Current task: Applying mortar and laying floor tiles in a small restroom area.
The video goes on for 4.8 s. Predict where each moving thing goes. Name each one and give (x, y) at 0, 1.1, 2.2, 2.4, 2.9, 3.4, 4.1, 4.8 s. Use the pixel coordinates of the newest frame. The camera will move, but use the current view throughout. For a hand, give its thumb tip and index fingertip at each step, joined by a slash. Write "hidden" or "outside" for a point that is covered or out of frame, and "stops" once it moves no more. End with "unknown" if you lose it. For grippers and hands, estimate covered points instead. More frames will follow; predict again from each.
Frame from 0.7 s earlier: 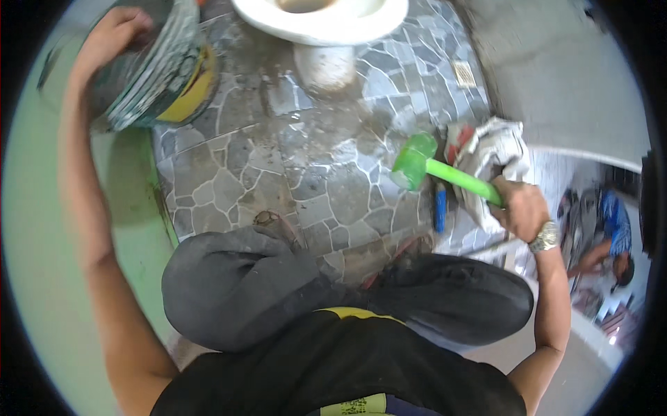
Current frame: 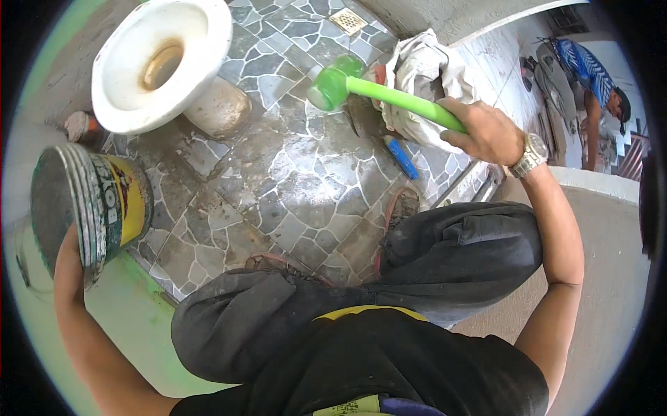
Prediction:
green rubber mallet: (367, 92) (344, 118) (346, 118) (343, 116) (342, 115) (341, 115) (338, 115) (334, 115)
small blue sponge: hidden (41, 219) (198, 152) (197, 139) (145, 84) (152, 100) (164, 128) (213, 170)
left hand: (79, 220)/(97, 214) (41, 200)/(37, 193) (206, 166)/(199, 153) (200, 150)/(198, 138) (143, 87)/(140, 86) (140, 102)/(140, 103) (161, 138)/(155, 132) (200, 172)/(196, 166)
right hand: (450, 134)/(445, 109) (381, 117)/(378, 114) (405, 121)/(394, 103) (401, 116)/(387, 98) (398, 113)/(383, 95) (395, 110)/(387, 96) (397, 107)/(386, 92) (392, 99)/(379, 89)

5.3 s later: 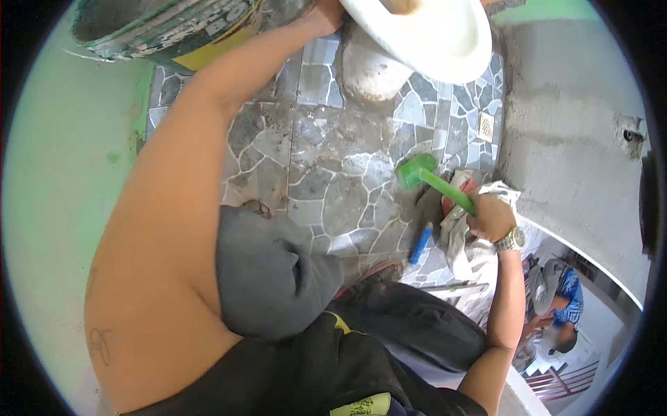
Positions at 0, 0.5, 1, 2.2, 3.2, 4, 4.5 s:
green rubber mallet: (431, 181) (432, 179) (431, 181) (434, 179) (433, 180) (434, 181) (415, 173)
small blue sponge: (331, 105) (351, 108) hidden hidden (316, 149) hidden hidden
left hand: (331, 15)/(334, 8) (338, 101)/(344, 96) outside outside (303, 138)/(317, 125) (252, 61)/(246, 57) (297, 65)/(312, 37)
right hand: (475, 214)/(474, 201) (474, 208)/(472, 193) (473, 214)/(477, 204) (477, 213)/(475, 197) (476, 211)/(473, 195) (472, 209)/(475, 203) (437, 214)/(443, 207)

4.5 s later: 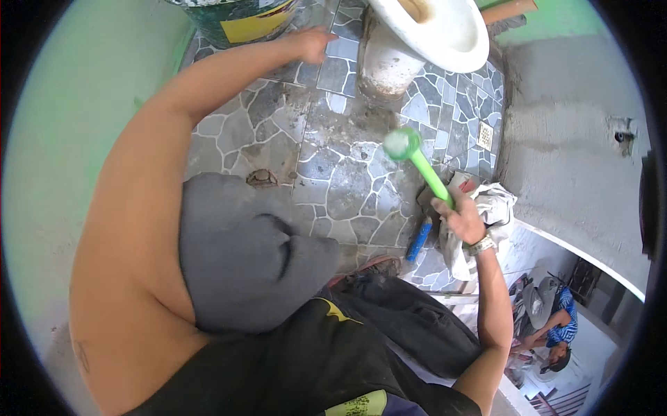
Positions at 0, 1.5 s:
green rubber mallet: (418, 161) (340, 92)
left hand: (319, 58)/(335, 37) (330, 46)/(349, 33)
right hand: (438, 200)/(444, 197) (335, 112)/(325, 131)

